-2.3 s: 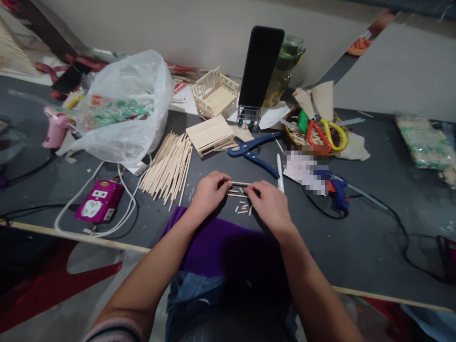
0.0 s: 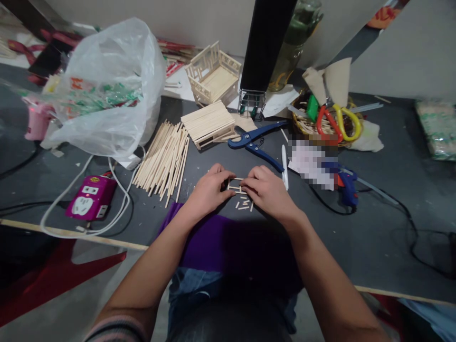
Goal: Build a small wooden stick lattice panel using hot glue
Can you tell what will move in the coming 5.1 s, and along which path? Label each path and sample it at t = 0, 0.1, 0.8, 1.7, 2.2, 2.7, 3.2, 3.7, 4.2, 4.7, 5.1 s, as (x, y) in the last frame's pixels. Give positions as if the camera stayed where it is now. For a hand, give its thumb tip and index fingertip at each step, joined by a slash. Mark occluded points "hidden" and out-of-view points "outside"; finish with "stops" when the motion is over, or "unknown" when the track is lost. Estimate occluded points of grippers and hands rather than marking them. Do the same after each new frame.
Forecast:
short wooden stick piece: hidden hidden hidden hidden hidden hidden (244, 198) (244, 198) (244, 197) (247, 192) (250, 187)
left hand: (233, 191)/(237, 179) (234, 191)/(237, 179) (234, 191)/(237, 180) (229, 193)/(237, 177) (229, 191)/(237, 177) (229, 190)/(237, 178) (225, 182)/(234, 172) (221, 172)/(228, 172) (235, 192)/(240, 173) (232, 192)/(242, 174) (233, 190)/(245, 176)
right hand: (243, 186)/(240, 187) (243, 186)/(240, 187) (243, 186)/(241, 189) (255, 181)/(249, 182) (242, 187)/(238, 185) (242, 186)/(239, 187) (274, 177)/(265, 175) (270, 186)/(263, 186) (246, 197)/(244, 199) (251, 195)/(248, 198) (256, 189)/(250, 193)

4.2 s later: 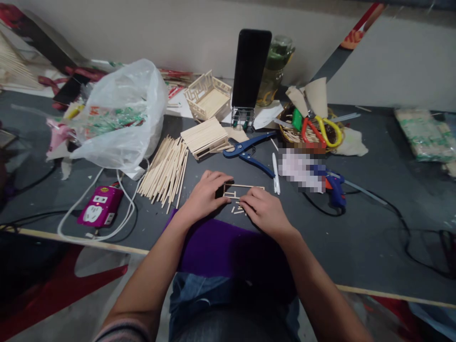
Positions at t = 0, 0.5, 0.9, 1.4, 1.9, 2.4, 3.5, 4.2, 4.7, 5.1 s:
short wooden stick piece: (239, 202) (242, 197) (244, 192) (240, 194) stops
right hand: (241, 202)/(240, 204) (244, 199)/(243, 203) (250, 194)/(244, 198) (247, 190)/(243, 191) (242, 193)/(240, 192) stops

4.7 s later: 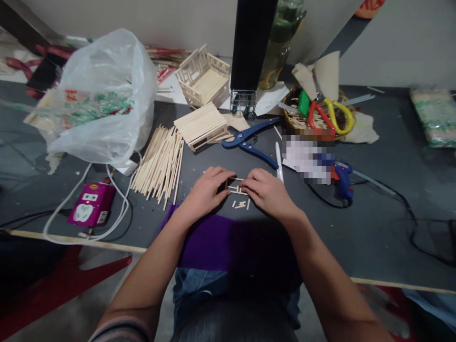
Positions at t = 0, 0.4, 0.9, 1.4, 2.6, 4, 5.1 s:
left hand: (229, 189)/(237, 177) (229, 189)/(238, 177) (229, 189)/(238, 177) (229, 189)/(238, 176) (229, 189)/(237, 176) (220, 173)/(225, 167) (212, 165)/(214, 162)

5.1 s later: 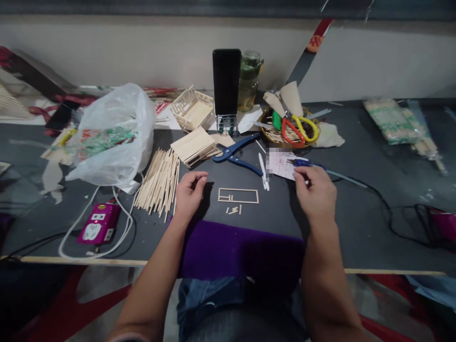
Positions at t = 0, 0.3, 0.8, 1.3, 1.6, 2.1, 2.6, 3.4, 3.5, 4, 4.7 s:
blue hot glue gun: (308, 164) (308, 164) (318, 170) (324, 159) (328, 157) (339, 158) (358, 155) (363, 158) (362, 157) (359, 157) (337, 163)
short wooden stick piece: (232, 198) (232, 198) (232, 198) (232, 198) (232, 198) hidden hidden hidden hidden hidden (251, 178)
left hand: (205, 178)/(207, 175) (202, 176)/(203, 175) (203, 177)/(205, 177) (208, 178)/(209, 179) (228, 186)/(227, 190) (232, 190)/(233, 192) (233, 194)/(231, 196) (232, 193)/(231, 193) (231, 193)/(231, 192) (235, 190)/(231, 192) (251, 178)/(245, 182)
right hand: (297, 174)/(293, 172) (311, 181)/(308, 180) (312, 178)/(315, 179) (312, 177)/(320, 175) (314, 177)/(323, 175) (316, 177)/(322, 178) (327, 178)/(333, 176) (330, 179)/(338, 177) (329, 179)/(337, 177) (327, 180)/(335, 176) (320, 184)/(323, 176)

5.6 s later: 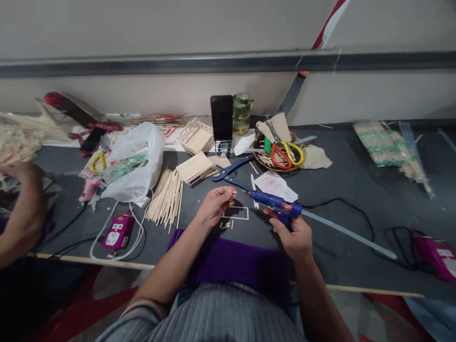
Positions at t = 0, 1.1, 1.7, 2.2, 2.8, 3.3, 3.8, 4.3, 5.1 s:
blue hot glue gun: (281, 206) (278, 208) (278, 208) (279, 209) (279, 208) (279, 209) (282, 208) (306, 194) (302, 202)
short wooden stick piece: (234, 193) (237, 194) (238, 195) (238, 195) (238, 195) (238, 194) (239, 196) (232, 198) (225, 213)
left hand: (236, 190)/(234, 193) (238, 191)/(236, 194) (239, 191)/(238, 195) (239, 192)/(239, 194) (240, 192)/(238, 191) (240, 191)/(238, 192) (242, 190)/(240, 197) (236, 191)/(231, 201) (227, 209)/(224, 216)
right hand: (272, 218)/(270, 214) (271, 219)/(270, 217) (273, 220)/(270, 217) (273, 220)/(271, 218) (272, 219)/(269, 217) (271, 219)/(269, 217) (273, 219)/(272, 217) (303, 198)/(303, 208) (223, 209)/(227, 205)

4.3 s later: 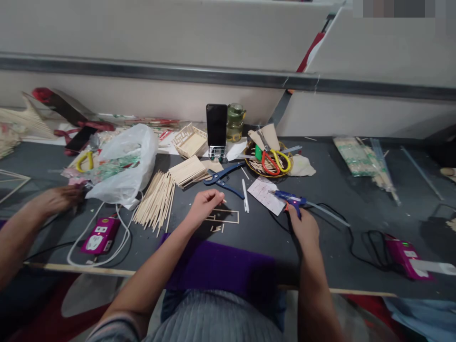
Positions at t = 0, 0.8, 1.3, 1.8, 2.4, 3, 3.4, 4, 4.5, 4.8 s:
short wooden stick piece: (224, 200) (216, 215) (215, 214) (219, 218) stops
left hand: (227, 194)/(222, 204) (219, 210)/(215, 219) (217, 207)/(213, 214) (223, 210)/(215, 214) (210, 220)/(215, 208) stops
right hand: (290, 203)/(290, 213) (215, 211)/(218, 208) (212, 212)/(217, 209) (218, 218)/(222, 217) (220, 212)/(220, 216) (220, 210)/(220, 218) (219, 211)/(220, 218) (219, 211)/(221, 218) (219, 212)/(220, 216) (223, 218)/(221, 217)

